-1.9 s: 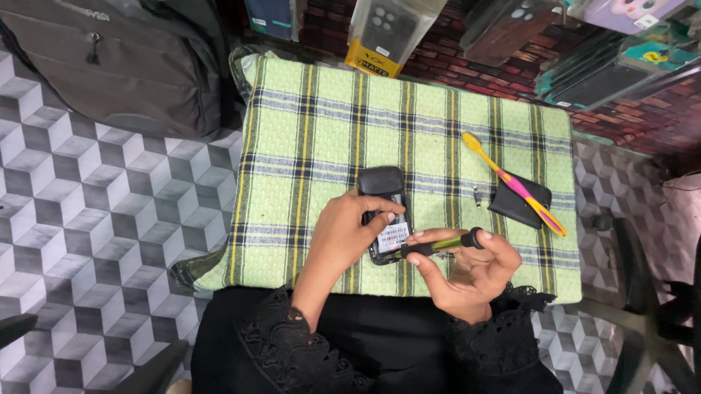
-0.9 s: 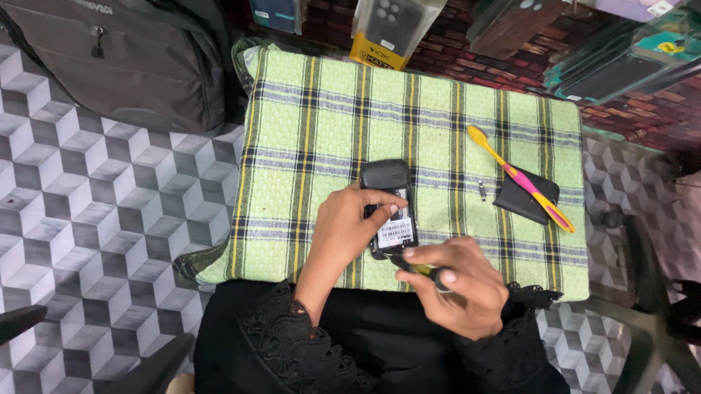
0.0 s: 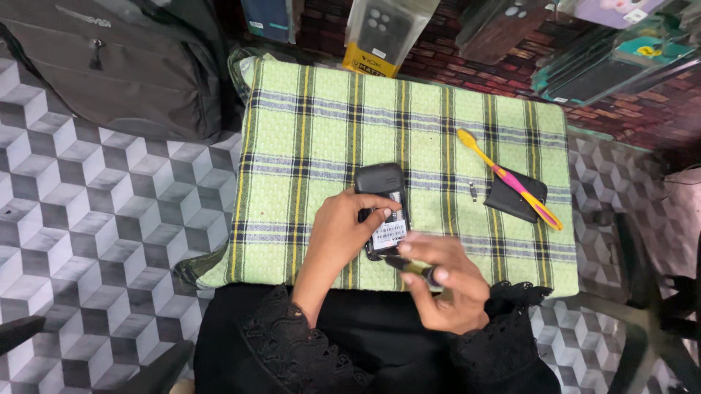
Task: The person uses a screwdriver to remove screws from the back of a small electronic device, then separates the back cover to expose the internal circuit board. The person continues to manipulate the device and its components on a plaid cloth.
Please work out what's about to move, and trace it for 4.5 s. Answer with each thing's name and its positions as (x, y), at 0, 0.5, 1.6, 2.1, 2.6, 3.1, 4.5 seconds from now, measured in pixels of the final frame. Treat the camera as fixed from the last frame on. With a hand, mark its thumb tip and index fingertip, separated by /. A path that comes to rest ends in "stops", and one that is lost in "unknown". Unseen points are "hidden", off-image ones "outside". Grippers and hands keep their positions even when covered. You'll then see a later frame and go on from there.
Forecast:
black and green screwdriver: (412, 267) (412, 266) (411, 267) (410, 262) (415, 265) (420, 256) (511, 219)
left hand: (386, 213)/(394, 203) (388, 212)/(396, 203) (386, 211)/(394, 205) (388, 213)/(396, 204) (389, 212)/(396, 204) (388, 211)/(395, 204) (389, 214)/(354, 144)
right hand: (403, 274)/(442, 264) (405, 277)/(444, 270) (396, 271)/(440, 262) (399, 276)/(441, 264) (405, 274)/(448, 263) (410, 269)/(454, 257) (491, 215)/(573, 223)

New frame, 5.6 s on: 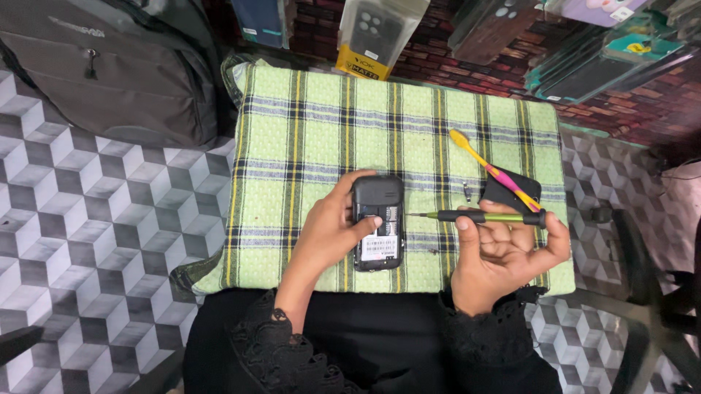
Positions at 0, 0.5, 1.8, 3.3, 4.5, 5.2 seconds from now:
black and green screwdriver: (482, 217) (478, 217) (443, 266) (402, 279) (411, 274) (409, 274)
left hand: (380, 222)/(375, 174) (374, 196)/(376, 172) (375, 219)/(373, 209) (372, 224)/(372, 218) stops
right hand: (464, 218)/(545, 218) (463, 218)/(541, 216) (426, 273)/(486, 272) (392, 284)/(431, 285) (401, 279)/(444, 278) (402, 284)/(446, 284)

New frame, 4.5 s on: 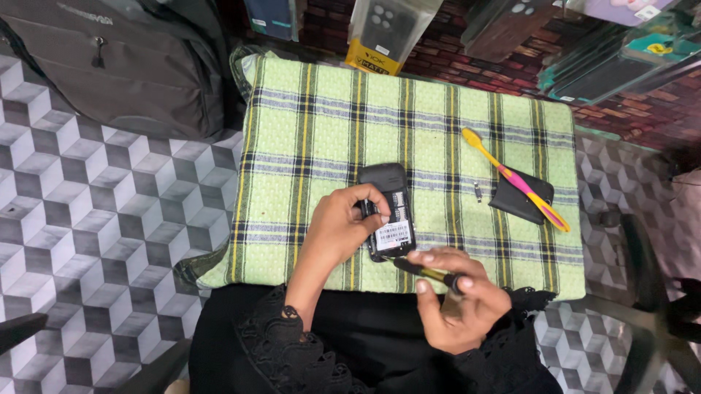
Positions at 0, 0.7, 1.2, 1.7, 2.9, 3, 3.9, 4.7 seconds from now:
black and green screwdriver: (425, 273) (422, 272) (428, 272) (423, 275) (425, 271) (423, 274) (461, 262) (430, 265)
right hand: (414, 276)/(460, 278) (414, 282)/(462, 284) (422, 281)/(467, 280) (403, 279)/(455, 281) (419, 278)/(461, 278) (411, 276)/(452, 278) (450, 268)/(515, 266) (423, 274)/(466, 265)

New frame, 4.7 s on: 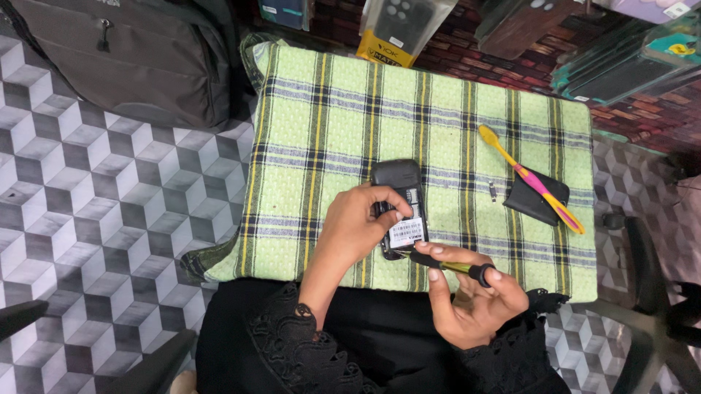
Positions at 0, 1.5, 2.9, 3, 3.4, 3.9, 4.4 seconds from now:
right hand: (434, 272)/(483, 266) (426, 272)/(477, 279) (439, 271)/(485, 265) (438, 273)/(486, 268) (426, 274)/(479, 278) (444, 274)/(487, 273) (435, 267)/(484, 267)

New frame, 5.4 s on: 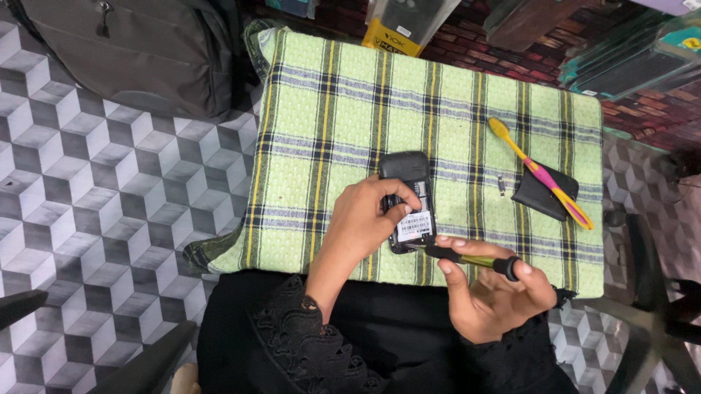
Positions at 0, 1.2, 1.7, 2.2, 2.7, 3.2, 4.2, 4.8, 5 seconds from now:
black and green screwdriver: (462, 257) (425, 256) (415, 251) (459, 233) (482, 247) (475, 256) (513, 239) (514, 232) (514, 227)
left hand: (409, 210)/(415, 202) (413, 211)/(419, 194) (412, 208)/(420, 196) (414, 208)/(420, 193) (414, 209)/(420, 194) (413, 209)/(419, 194) (426, 227)/(429, 206) (415, 209)/(418, 201) (419, 223)/(425, 211)
right hand: (446, 264)/(513, 263) (412, 252)/(410, 240) (411, 251)/(412, 234) (451, 236)/(450, 213) (488, 248)/(544, 233) (478, 257)/(529, 251) (538, 246)/(591, 252) (536, 240)/(591, 243) (531, 229)/(582, 231)

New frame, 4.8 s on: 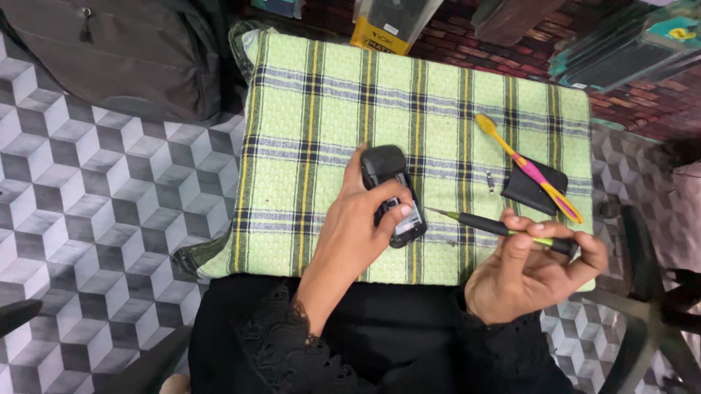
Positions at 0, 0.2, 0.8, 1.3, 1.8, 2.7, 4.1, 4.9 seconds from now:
black and green screwdriver: (504, 229) (504, 224) (455, 239) (465, 238) (470, 240) (428, 251) (433, 246) (436, 243)
left hand: (406, 208)/(408, 199) (410, 221)/(416, 209) (344, 194)/(344, 190) (352, 179)/(354, 173) (378, 185)/(378, 178) (352, 156)/(351, 156) (357, 159)/(359, 157) (359, 162)/(360, 160)
right hand: (526, 235)/(580, 237) (520, 225)/(572, 226) (459, 241)/(508, 232) (467, 237)/(514, 241) (438, 240)/(520, 238) (410, 254)/(461, 247) (421, 254)/(467, 249) (425, 260)/(476, 246)

